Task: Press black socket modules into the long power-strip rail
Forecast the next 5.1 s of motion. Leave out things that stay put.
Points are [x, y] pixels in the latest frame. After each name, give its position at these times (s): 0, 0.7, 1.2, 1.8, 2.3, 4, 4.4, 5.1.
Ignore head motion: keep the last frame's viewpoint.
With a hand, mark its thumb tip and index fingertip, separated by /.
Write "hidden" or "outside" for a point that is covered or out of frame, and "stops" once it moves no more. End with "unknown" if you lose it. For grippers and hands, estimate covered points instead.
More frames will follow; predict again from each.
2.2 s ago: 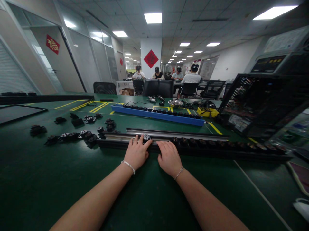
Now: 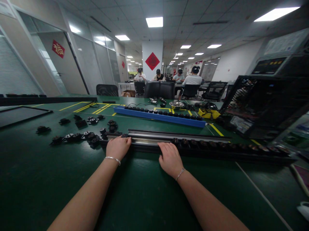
black socket module: [125, 136] [120, 135] [120, 136] [112, 135] [106, 135] hidden hidden [87, 143]
left hand: [131, 138]/[129, 142] [126, 138]/[124, 142] [125, 139]/[126, 138] [116, 137]/[117, 136] [111, 135]/[111, 135] unknown
right hand: [162, 154]/[157, 144] [162, 155]/[157, 144] [162, 155]/[157, 144] [162, 154]/[157, 144] [162, 154]/[157, 144] [162, 154]/[157, 144] [162, 154]/[157, 144] [169, 149]/[167, 140]

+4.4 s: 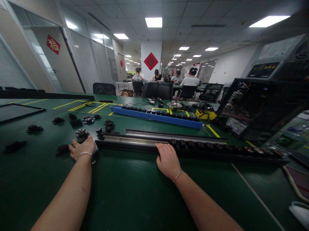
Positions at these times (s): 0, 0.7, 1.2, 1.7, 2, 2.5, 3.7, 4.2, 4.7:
black socket module: [173, 142] hidden hidden [167, 142] [166, 142] [164, 142] [155, 141] [152, 141] [152, 140]
left hand: [90, 136]/[85, 139] [139, 143]/[139, 133] [145, 149]/[146, 140] [144, 150]/[146, 141] [143, 150]/[146, 141] [143, 151]/[146, 141] [149, 158]/[157, 146] [147, 156]/[156, 146] [148, 153]/[156, 143]
right hand: [159, 156]/[155, 145] [166, 150]/[165, 141] [166, 151]/[165, 141] [166, 151]/[168, 139] [166, 151]/[170, 139] [166, 151]/[168, 140] [161, 154]/[158, 142] [161, 156]/[154, 143] [161, 155]/[158, 142]

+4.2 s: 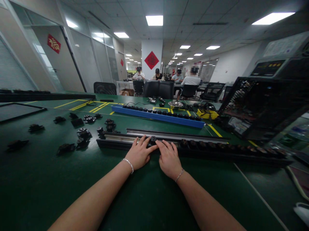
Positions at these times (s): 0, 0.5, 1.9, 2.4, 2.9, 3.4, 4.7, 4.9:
black socket module: [153, 140] [153, 139] [142, 138] [139, 137] [132, 137] [125, 136] [116, 134] [116, 134]
left hand: [149, 155]/[157, 145] [150, 153]/[158, 142] [145, 150]/[146, 142] [145, 151]/[145, 139] [141, 143]/[138, 138] [135, 141]/[132, 137] [122, 136]/[119, 141] [121, 136]/[119, 141]

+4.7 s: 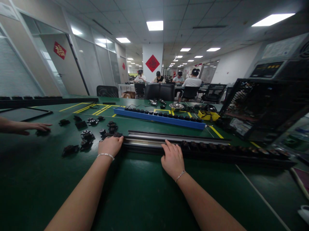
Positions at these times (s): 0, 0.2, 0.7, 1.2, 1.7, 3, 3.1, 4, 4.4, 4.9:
black socket module: [86, 146] [86, 146] [86, 146] [86, 146] [86, 146] [77, 146] [77, 146] hidden hidden hidden
black socket module: [118, 135] [118, 135] [114, 136] [108, 135] [103, 135] hidden hidden [93, 142] stops
left hand: [124, 138]/[121, 143] [123, 138]/[120, 143] [119, 137]/[116, 143] [114, 136]/[111, 142] [109, 136]/[107, 140] [96, 134]/[95, 140] unknown
right hand: [165, 155]/[161, 146] [165, 155]/[161, 146] [165, 155]/[161, 146] [165, 155]/[161, 146] [165, 155]/[161, 145] [166, 155]/[162, 145] [166, 155]/[162, 145] [172, 147]/[175, 140] [170, 147]/[172, 142] [169, 147]/[171, 142]

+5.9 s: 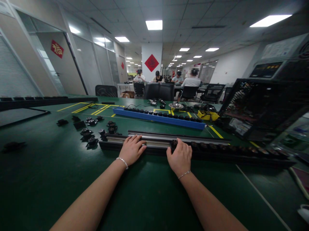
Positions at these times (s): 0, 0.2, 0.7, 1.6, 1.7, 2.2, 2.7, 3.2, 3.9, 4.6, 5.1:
black socket module: [174, 144] [172, 144] [165, 143] [156, 142] [157, 141] [155, 141] [149, 140] [147, 140] [139, 139] [133, 138] [129, 138]
left hand: [145, 147]/[146, 143] [145, 147]/[146, 142] [145, 146]/[144, 140] [154, 156]/[161, 145] [154, 155]/[161, 144] [153, 155]/[160, 144] [152, 153]/[153, 144] [154, 154]/[153, 140] [148, 147]/[145, 140] [139, 147]/[138, 139] [135, 145]/[134, 139]
right hand: [171, 148]/[177, 139] [170, 148]/[175, 139] [168, 149]/[169, 142] [166, 155]/[160, 143] [166, 154]/[160, 142] [168, 154]/[166, 143] stops

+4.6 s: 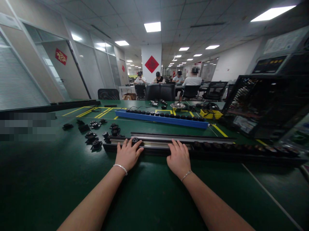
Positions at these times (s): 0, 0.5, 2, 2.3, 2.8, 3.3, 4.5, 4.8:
black socket module: [136, 140] [132, 140] [116, 138] [112, 138] [107, 138] [99, 140] [97, 146] [97, 146]
left hand: [142, 148]/[141, 141] [138, 147]/[137, 140] [121, 140]/[121, 141] [117, 139]/[117, 141] [110, 139]/[112, 139] [103, 139]/[106, 139] [150, 154]/[152, 144] [150, 154]/[152, 144]
right hand: [172, 155]/[168, 144] [172, 155]/[169, 145] [172, 155]/[169, 145] [172, 155]/[169, 145] [172, 155]/[169, 145] [172, 155]/[168, 146] [171, 150]/[170, 143] [184, 145]/[189, 136]

